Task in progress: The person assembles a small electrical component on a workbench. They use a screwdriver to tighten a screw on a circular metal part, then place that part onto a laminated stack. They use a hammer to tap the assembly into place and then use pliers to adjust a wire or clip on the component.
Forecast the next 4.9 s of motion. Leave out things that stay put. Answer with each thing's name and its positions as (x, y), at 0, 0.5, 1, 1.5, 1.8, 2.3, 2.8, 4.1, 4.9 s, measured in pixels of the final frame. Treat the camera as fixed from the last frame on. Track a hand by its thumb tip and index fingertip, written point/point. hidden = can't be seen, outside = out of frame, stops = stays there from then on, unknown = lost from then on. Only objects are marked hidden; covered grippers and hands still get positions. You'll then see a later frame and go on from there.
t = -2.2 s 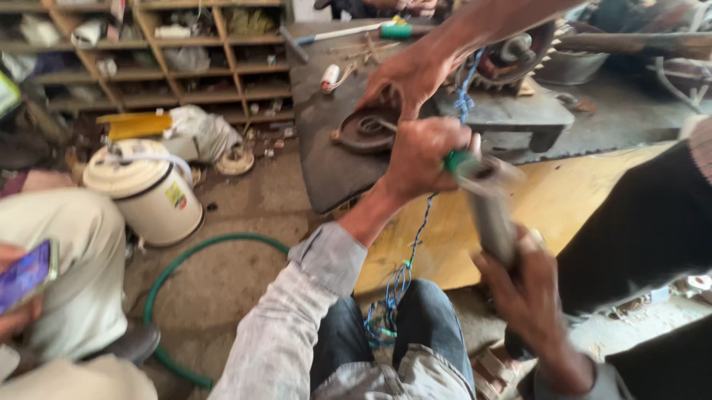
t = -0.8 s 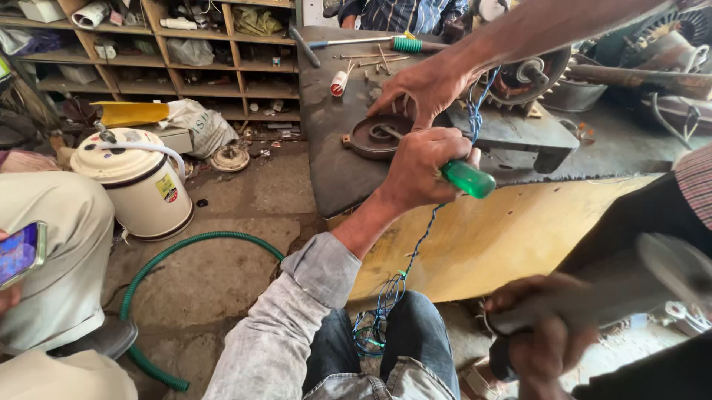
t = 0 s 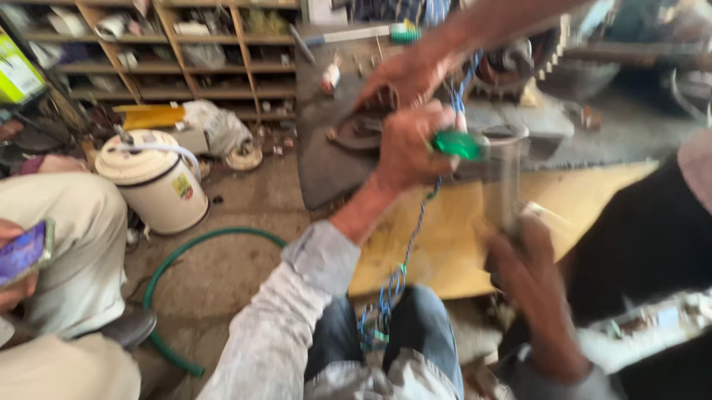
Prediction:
green-handled screwdriver: (445, 142) (372, 155) (336, 160) (473, 186) (452, 173) (443, 170) (461, 161) (442, 158) (439, 141)
steel pipe: (504, 189) (525, 283) (501, 300) (499, 306) (499, 301) (503, 222) (600, 343) (619, 320) (478, 199)
left hand: (459, 132)/(450, 134) (397, 158)/(393, 131) (364, 173)/(378, 136) (499, 185)/(478, 179) (472, 165)/(451, 165) (457, 175)/(455, 164) (470, 156)/(461, 150) (471, 142)/(452, 145) (460, 152)/(443, 140)
right hand: (508, 258)/(508, 233) (497, 297)/(495, 305) (483, 317)/(481, 324) (478, 321)/(479, 317) (479, 314)/(478, 307) (483, 265)/(487, 246) (537, 302)/(533, 280) (515, 267)/(518, 259) (485, 254)/(493, 231)

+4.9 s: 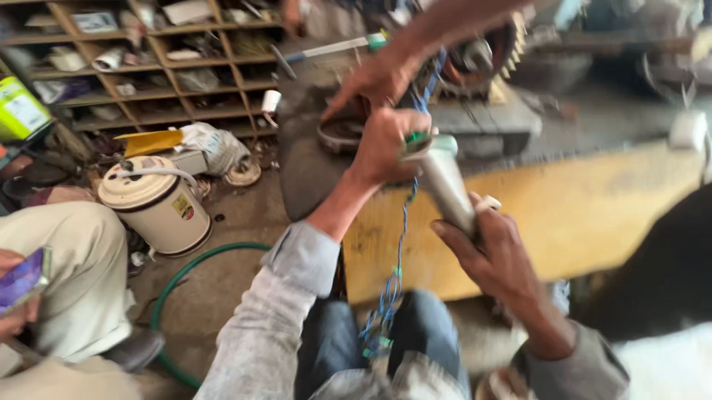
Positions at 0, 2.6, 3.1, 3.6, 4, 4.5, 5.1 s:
green-handled screwdriver: (421, 141) hidden hidden hidden (560, 55) stops
steel pipe: (451, 194) hidden hidden (569, 79) stops
small white capacitor: (270, 101) (296, 292) (216, 186) (299, 119) (366, 65) hidden hidden
left hand: (432, 150)/(413, 140) (319, 285)/(305, 284) (237, 171)/(238, 184) unknown

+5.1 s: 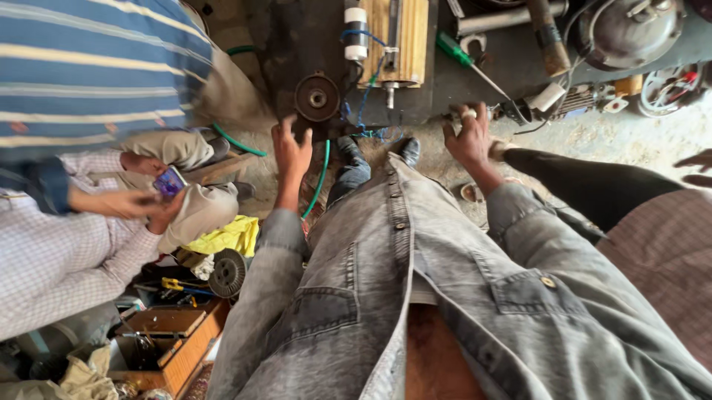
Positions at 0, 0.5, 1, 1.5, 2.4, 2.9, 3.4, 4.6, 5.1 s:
round metal motor end cover: (317, 98) (313, 96) (329, 83) (317, 97) (316, 114) (305, 122) (379, 134) (391, 144) (383, 122)
left hand: (313, 125)/(295, 108) (372, 115)/(333, 89) (340, 79)/(328, 71) (312, 88)/(291, 84) (304, 121)/(301, 115) (285, 130)/(284, 118) (354, 139)/(361, 112) (370, 119)/(375, 127) (369, 107)/(375, 121)
right hand: (445, 123)/(453, 102) (437, 145)/(440, 137) (464, 147)/(468, 138) (482, 144)/(484, 134) (403, 141)/(402, 130) (344, 119)/(344, 93) (422, 119)/(419, 115) (422, 147)/(430, 141) (412, 119)/(419, 119)

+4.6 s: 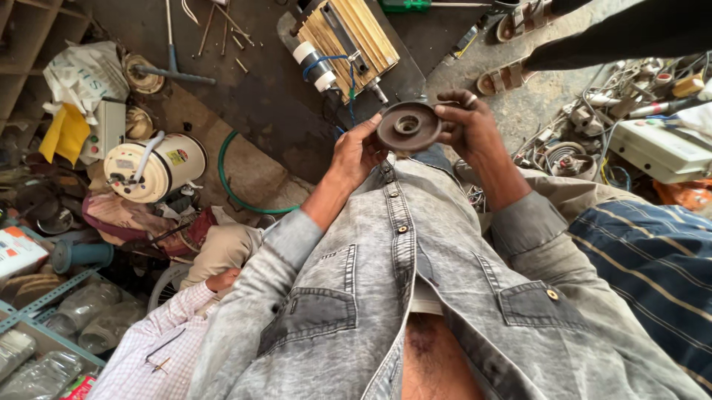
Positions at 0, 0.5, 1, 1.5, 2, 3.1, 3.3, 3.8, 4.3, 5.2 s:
round metal motor end cover: (408, 127) (386, 112) (379, 96) (382, 95) (382, 93) (384, 86) (385, 88) (383, 93) (396, 84) (393, 83)
gold finned electric motor: (348, 47) (348, 47) (348, 47) (348, 47) (348, 47) (357, 30) (363, 23) (366, 38) (383, 53) (380, 51)
left hand: (374, 118)/(382, 121) (363, 107)/(377, 115) (367, 109)/(377, 107) (373, 115)/(374, 115) (364, 111)/(368, 110) (382, 46)/outside (387, 75)/outside (369, 118)/outside (369, 104)/(362, 15) (363, 89)/(364, 2)
right hand: (438, 108)/(442, 96) (411, 91)/(418, 85) (401, 81)/(406, 72) (406, 89)/(407, 58) (394, 97)/(381, 22) (399, 92)/(383, 25) (399, 93)/(383, 26) (390, 103)/(390, 44) (382, 101)/(418, 68) (380, 97)/(411, 75)

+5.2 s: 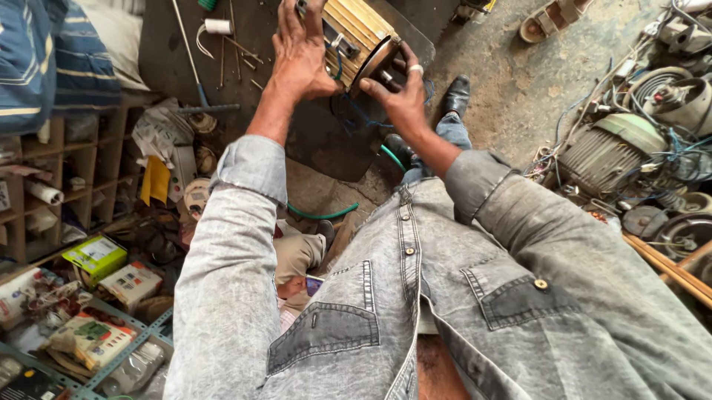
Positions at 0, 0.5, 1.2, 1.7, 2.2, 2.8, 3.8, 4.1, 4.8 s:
gold finned electric motor: (352, 36) (352, 39) (346, 33) (333, 36) (329, 35) (336, 39) (343, 42) (342, 41) (328, 34)
left hand: (350, 82)/outside (349, 81)/outside (317, 75)/outside (342, 101)/outside (339, 109)/outside (350, 110)/(317, 11) (360, 116)/(326, 28) (359, 109)/(323, 26) (342, 95)/(303, 10)
right hand: (366, 85)/(399, 50) (337, 109)/(337, 100) (365, 103)/(419, 42) (360, 80)/(388, 56) (351, 91)/(391, 47) (359, 93)/(395, 56) outside outside (389, 117)/(363, 124)

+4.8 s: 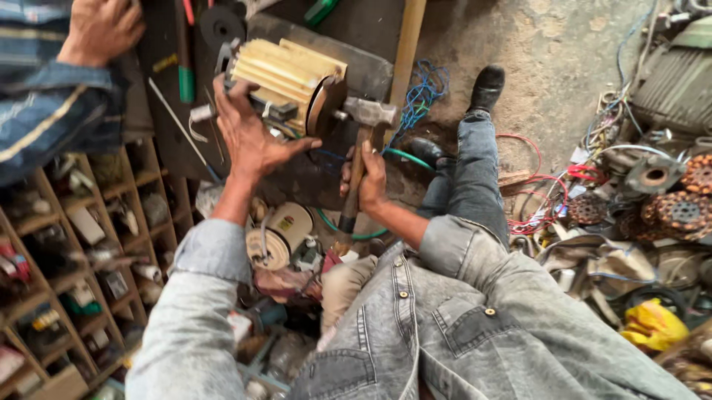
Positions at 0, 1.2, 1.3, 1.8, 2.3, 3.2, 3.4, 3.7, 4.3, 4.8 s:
wooden-handled hammer: (360, 156) (356, 176) (353, 165) (364, 163) (374, 149) (362, 139) (359, 152) (378, 154) (365, 169) (366, 155)
right hand: (373, 141)/(353, 154) (366, 161)/(348, 173) (360, 158)/(345, 171) (372, 148)/(355, 160) (380, 137)/(358, 145) (371, 126)/(354, 142) (367, 140)/(349, 155) (394, 136)/(368, 147) (374, 149)/(355, 167) (378, 135)/(357, 150)

